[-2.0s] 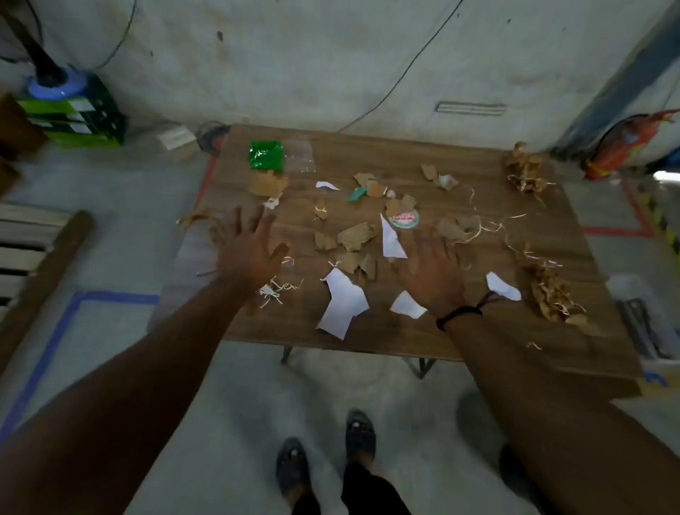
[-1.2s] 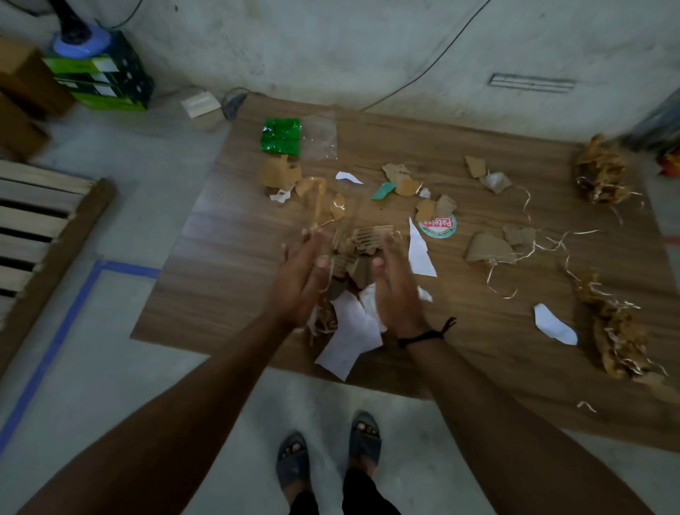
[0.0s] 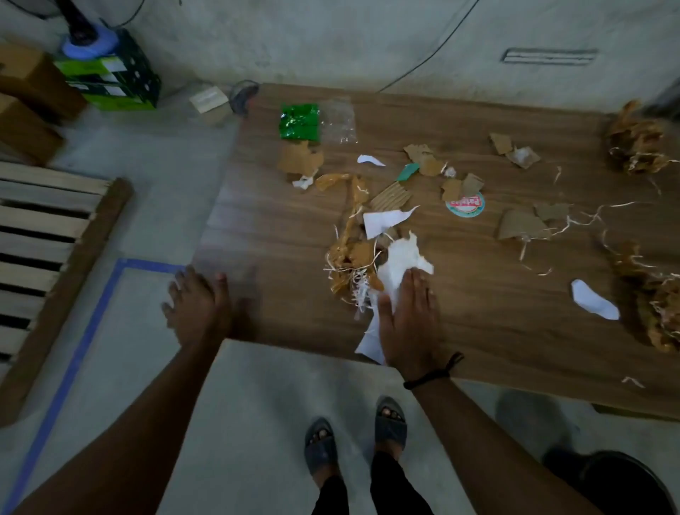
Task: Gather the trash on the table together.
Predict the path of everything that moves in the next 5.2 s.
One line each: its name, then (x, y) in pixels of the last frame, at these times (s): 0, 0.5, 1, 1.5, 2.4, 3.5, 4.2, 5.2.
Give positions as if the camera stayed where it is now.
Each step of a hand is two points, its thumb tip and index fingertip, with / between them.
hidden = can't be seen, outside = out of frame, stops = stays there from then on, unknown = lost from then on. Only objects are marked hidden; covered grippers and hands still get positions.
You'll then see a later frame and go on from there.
green plastic wrapper: (300, 122) (300, 122) (300, 122) (300, 122) (300, 122) (341, 181) (337, 202) (332, 193)
large white paper piece: (372, 340) (352, 315) (352, 315) (352, 315) (352, 315) (352, 315) (386, 337) (396, 248)
white tissue piece: (404, 262) (357, 252) (338, 243) (360, 251) (361, 223) (361, 223) (373, 251) (406, 172)
triangular white paper: (385, 221) (385, 221) (344, 202) (356, 203) (358, 206) (358, 206) (358, 206) (374, 186)
clear plastic wrapper: (338, 121) (338, 121) (338, 121) (338, 121) (338, 121) (360, 146) (370, 160) (338, 153)
tan cardboard piece: (301, 159) (301, 159) (301, 159) (301, 159) (321, 175) (306, 197) (300, 211) hidden
teal scrap: (408, 172) (408, 172) (408, 172) (408, 172) (408, 172) (367, 201) (360, 199) hidden
ribbed cardboard piece: (389, 199) (389, 199) (389, 199) (377, 190) (387, 129) (368, 159) (368, 168) (359, 143)
left hand: (217, 276)/(188, 272) (215, 242)/(201, 225) (305, 239)/(315, 219) (311, 192)/(302, 184) (296, 141)/(302, 136) (327, 145)/(347, 144) (356, 174)/(370, 172) (305, 188)/(308, 176)
right hand: (386, 288)/(407, 274) (419, 246)/(442, 240) (346, 219)/(362, 205) (381, 195)/(393, 198) (408, 156)/(419, 151) (378, 153)/(383, 150) (301, 315)/(345, 265) (392, 202)/(420, 179)

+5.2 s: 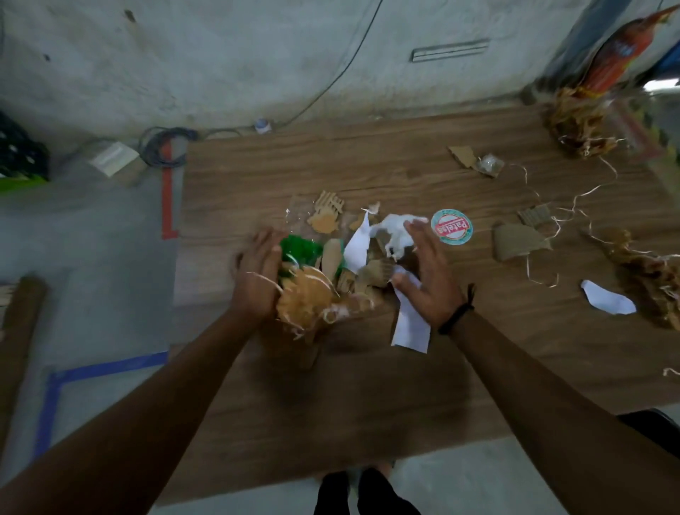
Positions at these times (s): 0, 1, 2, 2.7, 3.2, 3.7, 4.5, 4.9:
green plastic wrapper: (301, 252) (310, 260) hidden (360, 262) hidden hidden hidden (333, 246)
large white paper piece: (410, 316) (411, 323) (411, 323) (379, 327) (349, 278) (354, 260) (348, 268) (346, 271)
white tissue piece: (399, 231) hidden hidden (392, 255) (367, 231) hidden hidden hidden
triangular white paper: (358, 245) (333, 258) hidden hidden hidden hidden hidden hidden
clear plastic wrapper: (301, 212) (317, 231) hidden hidden hidden hidden hidden hidden
ribbed cardboard piece: (329, 204) (329, 197) (331, 216) (336, 218) hidden hidden hidden hidden
left hand: (275, 262)/(272, 246) (370, 337)/(307, 281) (355, 251)/(345, 233) (350, 251)/(340, 234) (334, 226)/(354, 219) (350, 240)/(346, 248) (332, 229)/(336, 230) (319, 229)/(322, 218)
right hand: (390, 265)/(406, 225) (327, 217)/(330, 199) (351, 228)/(346, 258) (356, 358)/(387, 267) (323, 296)/(352, 226) (340, 268)/(337, 246) (359, 235)/(346, 253) (355, 238)/(351, 245)

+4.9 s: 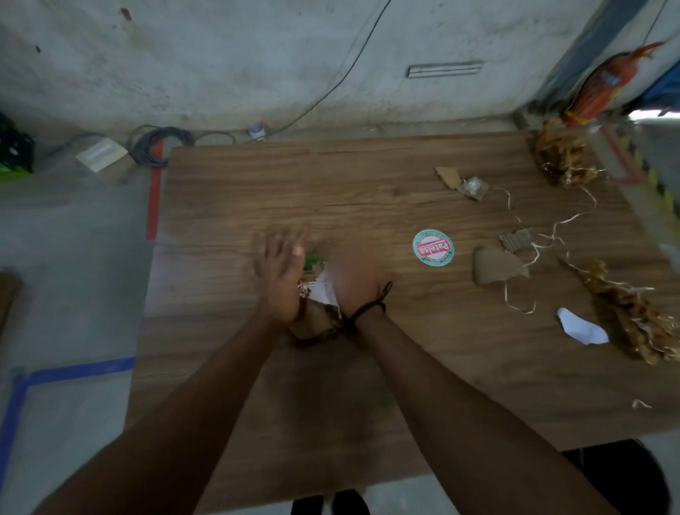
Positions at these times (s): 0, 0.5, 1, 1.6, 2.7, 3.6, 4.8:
green plastic wrapper: (312, 262) (339, 257) (351, 254) (369, 238) (375, 234) stops
large white paper piece: (324, 289) (347, 279) hidden hidden (396, 262) (398, 267) (398, 267)
oblong white paper piece: (581, 328) (581, 328) (581, 328) (581, 328) (581, 328) (564, 310) (544, 324)
left hand: (298, 245)/(303, 233) (322, 260)/(325, 258) (355, 255)/(350, 241) (377, 238)/(362, 216) (356, 218)/(372, 208) (524, 320)/(493, 285) (529, 277)/(498, 256)
right hand: (335, 256)/(332, 261) (353, 257)/(350, 244) (361, 255)/(360, 250) (387, 246)/(380, 247) (442, 231)/(420, 232) (561, 327)/(576, 314) outside

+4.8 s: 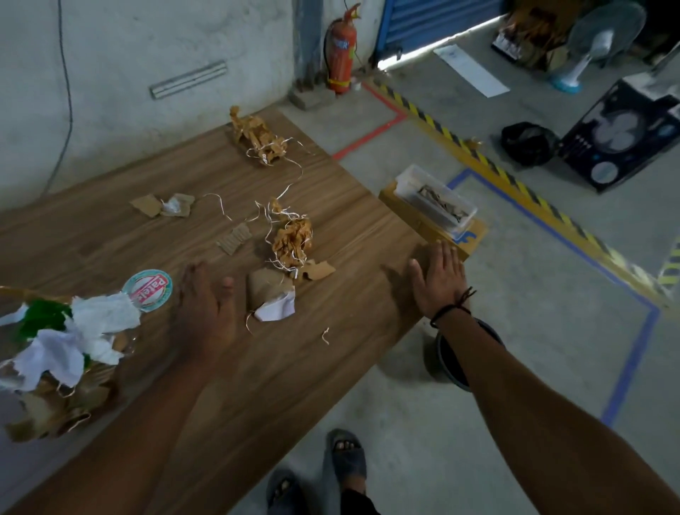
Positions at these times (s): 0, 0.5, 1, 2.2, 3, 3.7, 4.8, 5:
oblong white paper piece: (276, 307) (288, 298) (278, 325) stops
crumpled brown paper with white shreds: (292, 241) (292, 240) (289, 246) (266, 268) stops
crumpled brown paper with white shreds: (257, 137) (257, 137) (257, 137) (257, 137) (241, 160) (212, 191) (195, 283) (195, 280)
large cardboard piece: (268, 287) (273, 285) (278, 282) (249, 319) stops
small tan cardboard scrap: (147, 205) (147, 205) (147, 205) (143, 202) (177, 211) (206, 219) hidden hidden
cardboard scrap with clear plastic: (177, 205) (177, 205) (177, 205) (180, 207) (223, 235) (239, 260) stops
corrugated cardboard scrap: (234, 238) (234, 238) (254, 228) (244, 248) stops
left hand: (225, 278)/(207, 267) (273, 264)/(257, 254) (255, 236)/(241, 232) (182, 200)/(161, 202) (194, 185)/(176, 186) (125, 214)/(123, 213) (135, 258)/(117, 251) (150, 279)/(136, 278)
right hand: (411, 258)/(439, 242) (318, 250)/(334, 233) (306, 220)/(310, 209) (299, 166)/(313, 157) (263, 137)/(273, 132) (209, 124)/(212, 133) (163, 176)/(154, 197) (238, 194)/(229, 195)

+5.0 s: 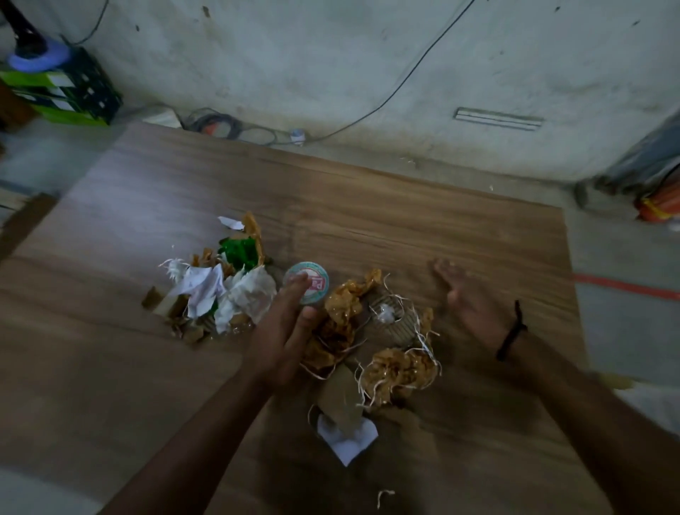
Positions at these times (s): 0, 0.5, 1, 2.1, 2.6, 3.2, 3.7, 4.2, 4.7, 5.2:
green plastic wrapper: (239, 252) (239, 252) (239, 252) (239, 252) (239, 252) (234, 241) (248, 227) (251, 242) (245, 244) (262, 262)
large white paper piece: (202, 288) (202, 288) (202, 288) (202, 288) (202, 288) (236, 279) (237, 261) (250, 263) (238, 276) (270, 303)
white tissue piece: (248, 295) (248, 295) (248, 295) (248, 295) (248, 295) (274, 267) (267, 259) (267, 261) (258, 281) (296, 284)
oblong white paper piece: (347, 439) (347, 439) (347, 439) (210, 442) (174, 437) stops
crumpled brown paper with white shreds: (398, 372) (398, 372) (345, 380) (304, 364) (304, 364) (281, 360) (250, 393) (250, 393) (250, 393) (279, 345)
crumpled brown paper with white shreds: (340, 316) (331, 314) (314, 313) (308, 284) (308, 284) (319, 277) (289, 294) (283, 303) (275, 316) (320, 286)
large cardboard piece: (340, 396) (310, 412) (271, 431) (212, 386) (165, 430) stops
left hand: (310, 301)/(308, 275) (295, 325)/(294, 287) (265, 345)/(280, 306) (253, 423)/(235, 357) (194, 357)/(186, 314) (190, 330)/(172, 291) (209, 254)/(216, 241) (247, 264)/(250, 267) (212, 263)/(212, 228) (272, 276)/(282, 276)
right hand: (445, 288)/(436, 265) (427, 306)/(410, 270) (382, 328)/(387, 299) (372, 474)/(406, 436) (365, 371)/(397, 337) (321, 314)/(354, 285) (266, 248)/(281, 231) (261, 261)/(267, 267) (278, 285)/(293, 241) (258, 337)/(314, 296)

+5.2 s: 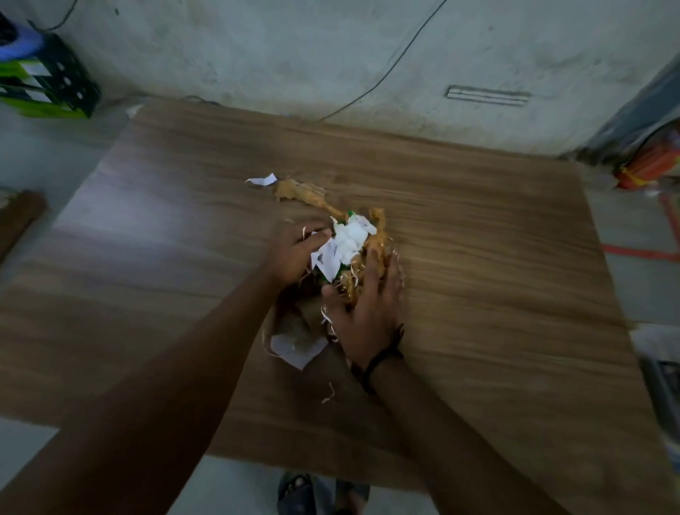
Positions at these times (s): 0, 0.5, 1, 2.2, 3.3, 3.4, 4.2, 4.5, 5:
green plastic wrapper: (319, 216) (330, 234) (314, 243) (276, 228) hidden hidden (296, 240) (281, 251) (288, 262)
large white paper piece: (326, 258) (324, 273) (321, 291) (284, 287) (318, 288) (318, 292) (293, 291) (287, 302) (296, 308)
white tissue piece: (354, 236) (349, 234) (352, 254) (317, 229) (323, 217) (322, 217) (312, 231) (295, 237) (300, 241)
oblong white paper piece: (297, 349) (297, 349) (297, 349) (297, 349) (297, 349) (297, 349) (267, 334) (291, 338) (309, 332)
crumpled brown paper with white shreds: (351, 289) (360, 302) (371, 317) (354, 259) hidden hidden (321, 269) (311, 275) (322, 257)
crumpled brown paper with white shreds: (376, 236) (348, 211) (364, 230) (336, 217) (304, 202) (300, 212) (309, 212) (289, 219) (289, 216)
left hand: (325, 232)/(334, 233) (324, 243)/(332, 248) (282, 305)/(283, 267) (286, 261)/(250, 218) (306, 213)/(323, 224) (311, 219)/(317, 227) (317, 234)/(314, 232) (301, 243)/(299, 247) (319, 255)/(312, 218)
right hand: (327, 285)/(371, 247) (338, 243)/(357, 251) (377, 290)/(376, 247) (360, 268)/(388, 215) (327, 222)/(326, 235) (326, 222)/(328, 236) (277, 330)/(323, 278) (311, 289)/(340, 234) (278, 266)/(290, 245)

